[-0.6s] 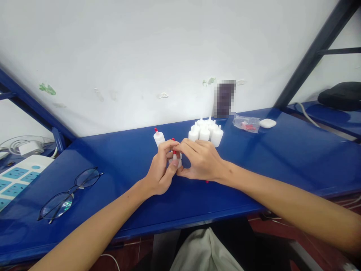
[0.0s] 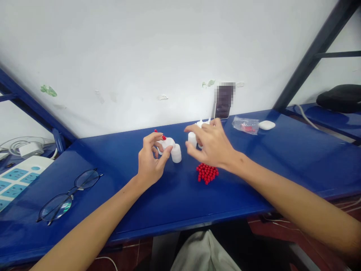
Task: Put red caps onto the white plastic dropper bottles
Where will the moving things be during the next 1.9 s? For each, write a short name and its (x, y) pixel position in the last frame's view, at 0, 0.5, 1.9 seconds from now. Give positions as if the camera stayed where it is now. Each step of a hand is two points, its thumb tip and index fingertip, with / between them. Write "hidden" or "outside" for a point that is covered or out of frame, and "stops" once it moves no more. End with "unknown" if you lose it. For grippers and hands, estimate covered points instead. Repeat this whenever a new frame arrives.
small red cap: (164, 138) (174, 137) (165, 131)
left hand: (171, 148)/(162, 135) (177, 147)/(173, 140) (182, 163)/(182, 154)
right hand: (187, 142)/(185, 131) (196, 135)/(194, 129) (190, 159)/(187, 156)

